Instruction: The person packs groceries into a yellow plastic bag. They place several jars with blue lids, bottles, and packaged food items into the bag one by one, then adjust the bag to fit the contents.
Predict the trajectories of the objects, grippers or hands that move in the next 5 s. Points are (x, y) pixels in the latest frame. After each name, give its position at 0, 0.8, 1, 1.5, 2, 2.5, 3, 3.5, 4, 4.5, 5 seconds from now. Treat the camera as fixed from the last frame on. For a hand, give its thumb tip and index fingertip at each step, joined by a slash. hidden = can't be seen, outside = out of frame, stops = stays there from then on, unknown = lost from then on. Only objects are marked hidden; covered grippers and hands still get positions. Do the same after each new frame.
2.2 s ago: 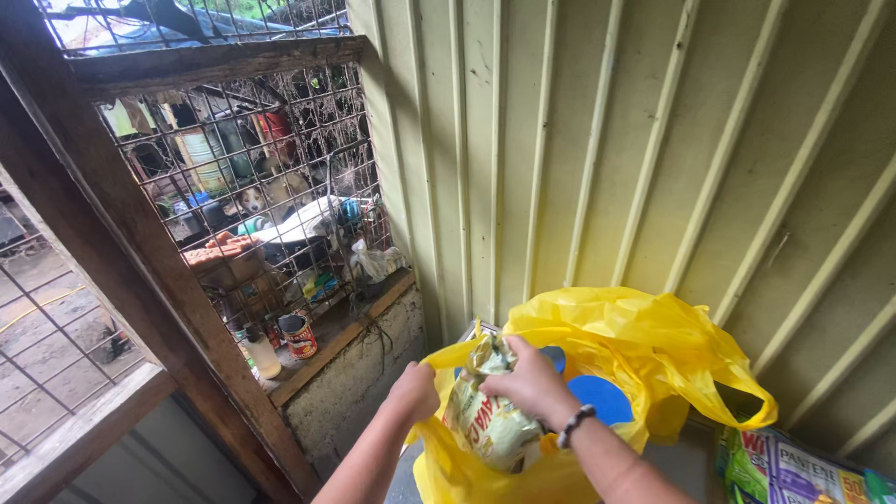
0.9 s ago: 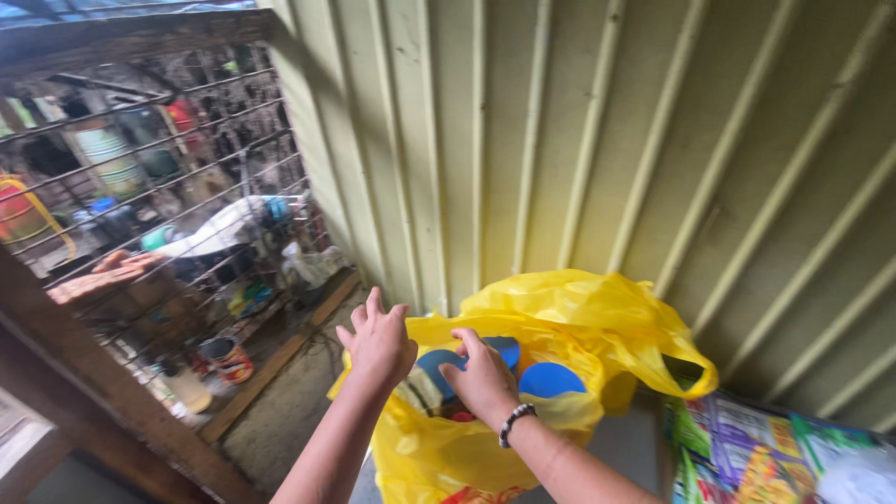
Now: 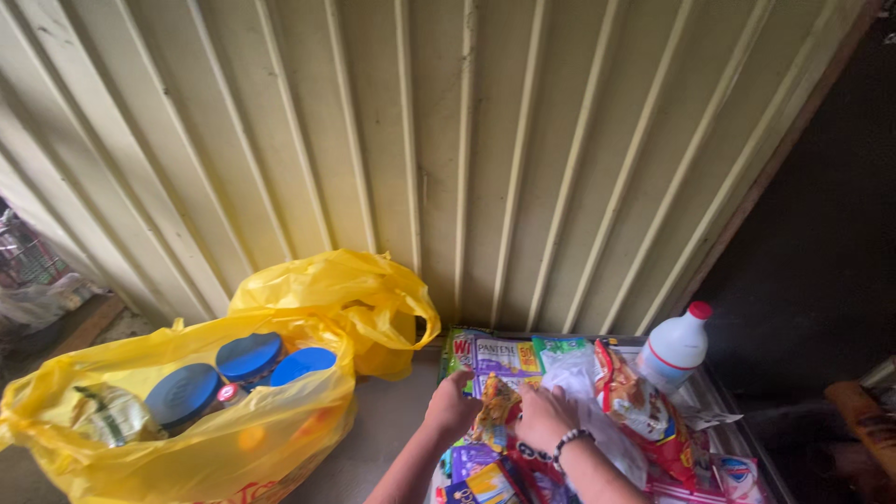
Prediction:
red snack bag with barcode: (644, 413) (652, 413) (646, 395) (408, 280) (256, 298) (191, 399) (161, 435) (195, 436) (189, 477) (189, 477) hidden
red and yellow Ding Dong snack bag: (511, 424) (513, 417) (511, 412) (477, 398) (477, 398) (477, 398) (477, 398) (477, 398) (477, 398) (490, 409) (372, 354)
yellow plastic bag with red print: (189, 434) (189, 434) (189, 434) (189, 434) (249, 437) (243, 449) (239, 441) (241, 435) (223, 457) stops
left hand: (476, 404)/(468, 372) (495, 398)/(456, 380) (499, 413)/(473, 393) (355, 304)/(399, 301) (266, 404)/(232, 386) outside/(249, 497) outside/(239, 490) outside/(236, 503) (375, 395)/(362, 361) (475, 431)/(449, 418) (370, 356)/(360, 334)
right hand: (515, 426)/(520, 385) (593, 404)/(627, 357) (617, 377)/(631, 345) (445, 289)/(454, 250) (273, 296)/(305, 236) (197, 389)/(203, 329) (188, 448)/(187, 402) (219, 462)/(199, 449) (439, 390)/(451, 372) (500, 422)/(488, 383) (393, 358)/(405, 288)

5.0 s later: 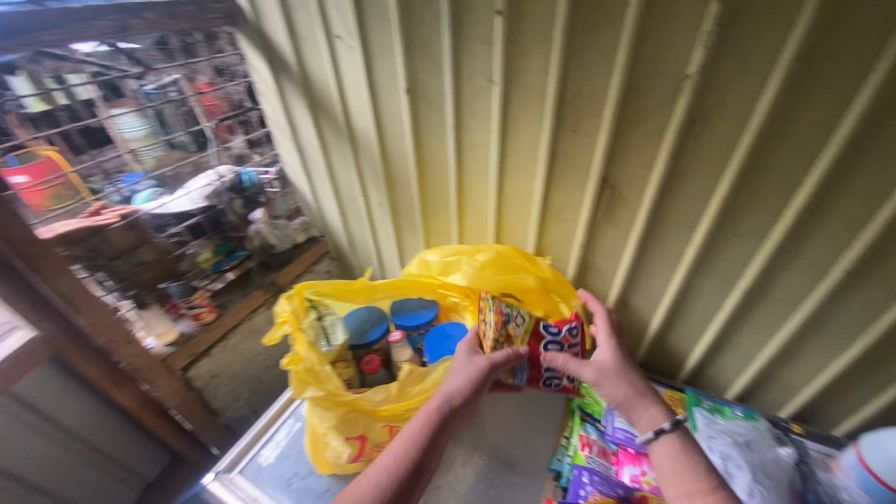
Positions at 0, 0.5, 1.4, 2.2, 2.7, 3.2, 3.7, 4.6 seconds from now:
red and yellow Ding Dong snack bag: (532, 347) (392, 322) hidden hidden (364, 407) (336, 397) stops
bunch of blue and orange biscuit packets: outside outside outside outside outside outside (592, 498) (610, 461)
yellow plastic bag with red print: (378, 385) (400, 389) (391, 381) (390, 381) (381, 387) (376, 395) stops
left hand: (526, 349)/(517, 324) (323, 441)/(342, 397) (303, 406)/(321, 400) (307, 412)/(328, 401) (337, 428)/(354, 389) outside/(547, 462) (576, 484)/(575, 461) (560, 482)/(541, 463)
right hand: (546, 357)/(572, 294) (418, 327)/(418, 280) (328, 389)/(329, 375) (350, 407)/(349, 402) (362, 404)/(364, 409) (588, 490)/(581, 469) outside/(613, 483) (622, 448)/(619, 433)

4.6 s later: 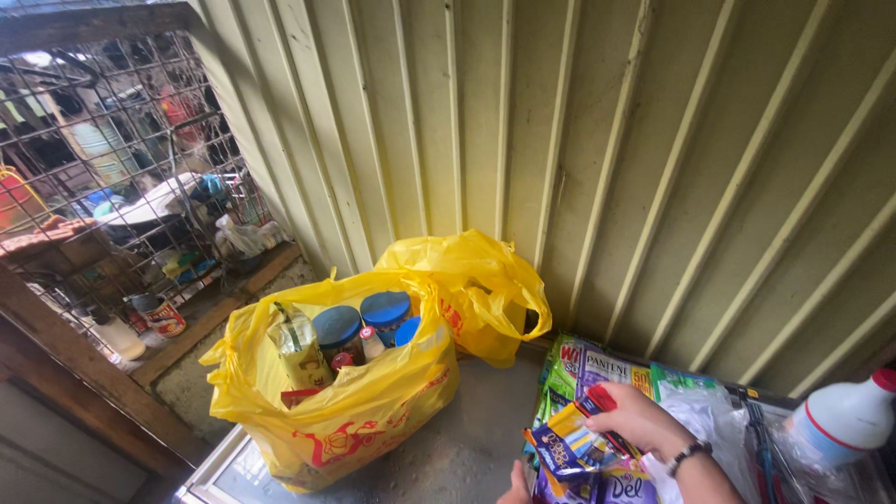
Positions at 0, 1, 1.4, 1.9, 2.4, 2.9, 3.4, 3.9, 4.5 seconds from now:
bunch of blue and orange biscuit packets: (577, 437) (590, 439) (593, 440) (601, 450) (497, 353) (326, 304) (261, 324) hidden hidden
yellow plastic bag with red print: (343, 392) (343, 392) (343, 392) (343, 392) (343, 392) (350, 381) (348, 375) (352, 367) (348, 361)
left hand: (538, 465)/(519, 448) (565, 477)/(545, 461) (565, 469)/(550, 458) (567, 446)/(557, 446) (441, 332)/(436, 341) (282, 343)/(275, 330) (258, 339)/(257, 325) (256, 342)/(266, 337) (242, 348)/(259, 342)
right hand: (587, 423)/(585, 410) (608, 424)/(601, 407) (605, 428)/(599, 410) (617, 435)/(608, 416) (534, 323)/(508, 326) (345, 297)/(354, 274) (263, 335)/(272, 313) (275, 375)/(283, 372) (281, 377)/(289, 373)

